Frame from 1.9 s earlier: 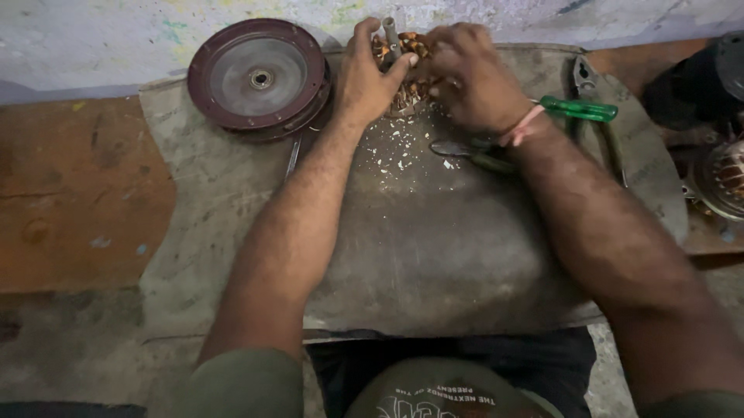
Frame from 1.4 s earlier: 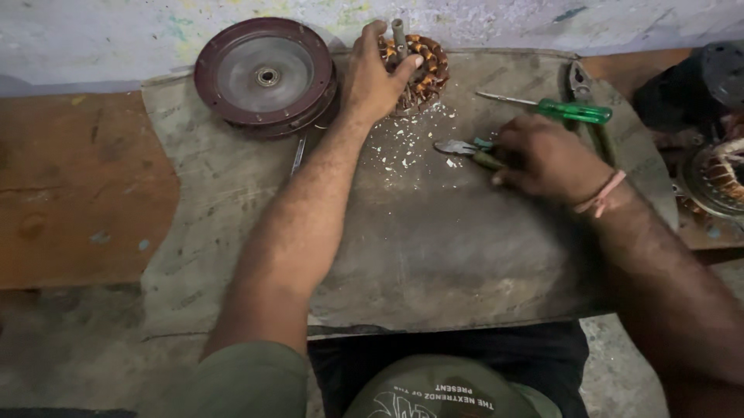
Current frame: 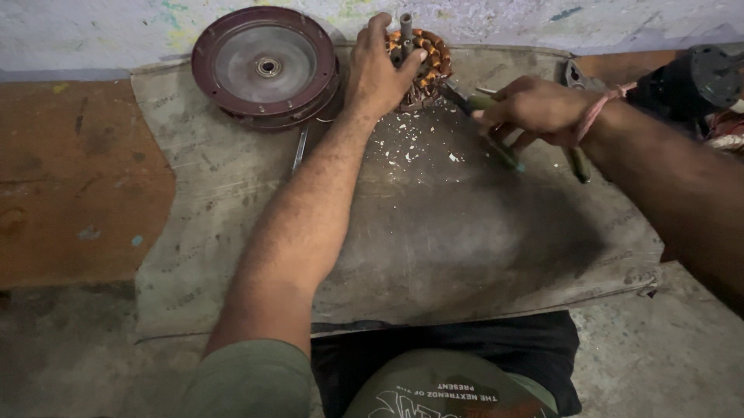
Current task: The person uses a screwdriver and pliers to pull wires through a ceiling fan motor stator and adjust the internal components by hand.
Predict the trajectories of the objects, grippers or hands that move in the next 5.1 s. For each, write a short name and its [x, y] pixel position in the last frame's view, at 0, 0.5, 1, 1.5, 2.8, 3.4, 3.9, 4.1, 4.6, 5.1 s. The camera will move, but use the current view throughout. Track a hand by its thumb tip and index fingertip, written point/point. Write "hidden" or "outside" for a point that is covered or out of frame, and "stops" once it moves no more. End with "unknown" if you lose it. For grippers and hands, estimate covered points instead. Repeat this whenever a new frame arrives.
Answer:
cutting pliers with olive and teal handles: [480, 118] [480, 115] [476, 111] [470, 134] hidden hidden [506, 131] stops
green-handled screwdriver: [491, 92] [491, 92] [491, 92] [491, 92] [491, 92] [491, 92] [514, 84] [523, 81] stops
right hand: [476, 115]/[486, 119] [468, 121]/[492, 133] [469, 140]/[482, 131] [463, 156]/[477, 118] [431, 110]/[433, 59] [441, 112]/[440, 100] [515, 89]/[505, 79] [507, 86]/[494, 76] [489, 86]/[477, 84] [494, 89]/[477, 82]

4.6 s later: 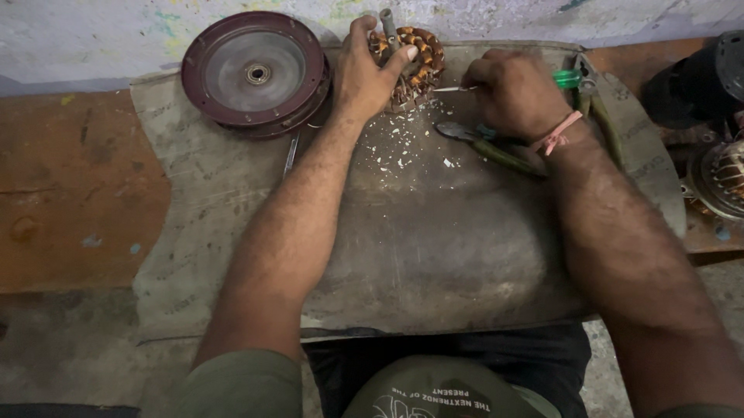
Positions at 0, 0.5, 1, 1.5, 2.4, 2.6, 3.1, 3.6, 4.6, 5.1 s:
green-handled screwdriver: [511, 84] [513, 86] [525, 71] [516, 75] [491, 93] [504, 64] [534, 99] stops
left hand: [411, 51]/[371, 18] [412, 51]/[372, 19] [413, 53]/[372, 19] [413, 52]/[373, 15] [411, 56]/[381, 24] [412, 55]/[388, 28] [410, 56]/[379, 26] stops
right hand: [481, 86]/[468, 84] [485, 90]/[467, 83] [488, 72]/[478, 74] [480, 85]/[470, 83] [432, 81]/[448, 77] [469, 58]/[486, 64] [446, 90]/[429, 71] [430, 93]/[426, 75] [435, 99]/[431, 78] [434, 88]/[421, 75]

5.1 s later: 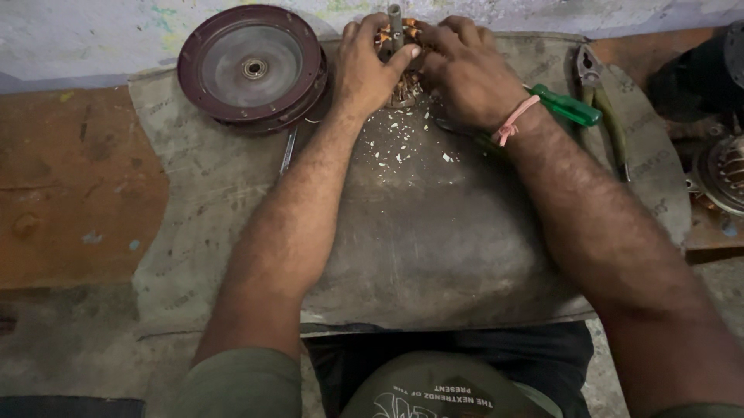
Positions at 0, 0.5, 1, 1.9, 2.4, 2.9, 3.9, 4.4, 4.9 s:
cutting pliers with olive and teal handles: [484, 138] [484, 138] [484, 138] [484, 138] [487, 140] [490, 142] [477, 125] [465, 114] [465, 117]
left hand: [413, 51]/[383, 18] [416, 49]/[383, 19] [414, 44]/[360, 7] [414, 46]/[367, 16] [414, 46]/[369, 11] [416, 48]/[368, 9] [417, 56]/[375, 2] stops
right hand: [436, 84]/[423, 70] [470, 104]/[473, 92] [470, 105]/[477, 88] [437, 77]/[441, 62] [436, 82]/[425, 74] [496, 168]/[513, 126] [485, 125]/[499, 116] [474, 110]/[492, 115] [466, 130]/[491, 131]

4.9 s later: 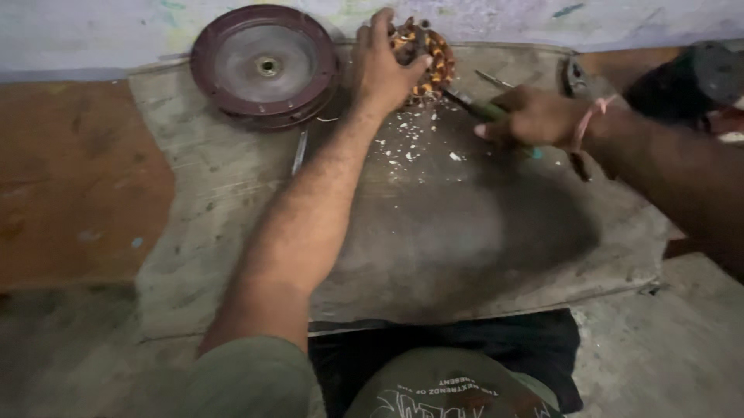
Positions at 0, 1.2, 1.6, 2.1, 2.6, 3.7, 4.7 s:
cutting pliers with olive and teal handles: [486, 113] [493, 110] [496, 111] [499, 110] [495, 100] [488, 112] [523, 134]
right hand: [476, 130]/[496, 132] [491, 143]/[505, 136] [492, 134]/[512, 121] [498, 112]/[503, 126] [493, 99]/[496, 100] [489, 145]/[510, 134] [506, 128]/[522, 95]

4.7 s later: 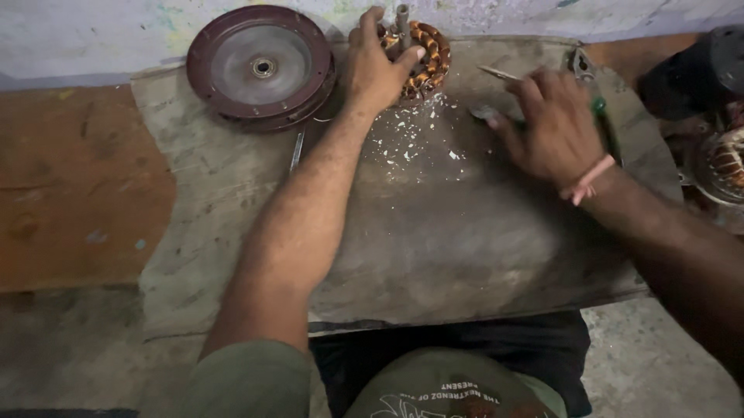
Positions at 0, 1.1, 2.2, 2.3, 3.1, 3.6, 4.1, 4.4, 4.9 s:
right hand: [498, 122]/[513, 87] [450, 82]/[438, 73] [442, 88]/[430, 73] [441, 87]/[435, 73] [454, 67]/[443, 50] [442, 69]/[440, 61] [464, 73]/[459, 61] [452, 94]/[442, 66] [454, 93]/[443, 69]

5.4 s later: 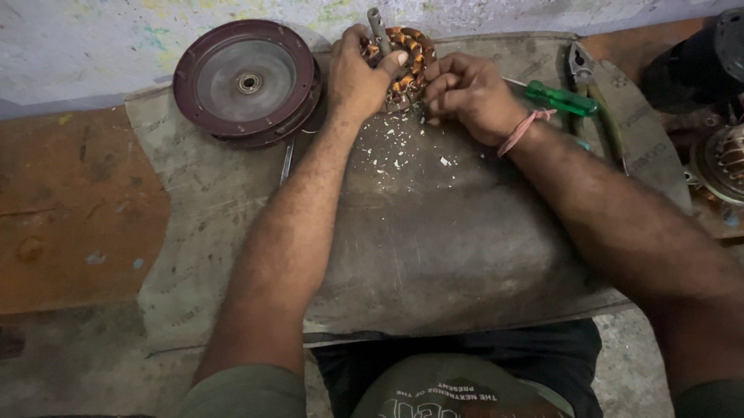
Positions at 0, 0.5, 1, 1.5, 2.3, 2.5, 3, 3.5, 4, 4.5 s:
cutting pliers with olive and teal handles: [552, 131] [552, 131] [552, 131] [552, 131] [552, 131] [552, 131] [552, 131] [552, 131] [515, 149] [479, 147]
green-handled screwdriver: [531, 89] [531, 89] [529, 81] [516, 78] [500, 76] [495, 93] [506, 66] [520, 69] [526, 105] [526, 105]
left hand: [400, 57]/[361, 28] [402, 61]/[362, 25] [401, 56]/[363, 28] [402, 57]/[363, 29] [400, 48]/[359, 38] [401, 48]/[362, 40] [397, 41]/[361, 34] [398, 47]/[364, 38] [406, 56]/[365, 29] [407, 56]/[367, 28]
right hand: [436, 101]/[426, 76] [430, 116]/[417, 85] [507, 80]/[502, 66] [472, 83]/[462, 75] [445, 87]/[447, 75] [441, 85]/[446, 74] [445, 83]/[447, 70] [477, 79]/[475, 68] [500, 146]/[526, 115] [508, 132]/[516, 131]

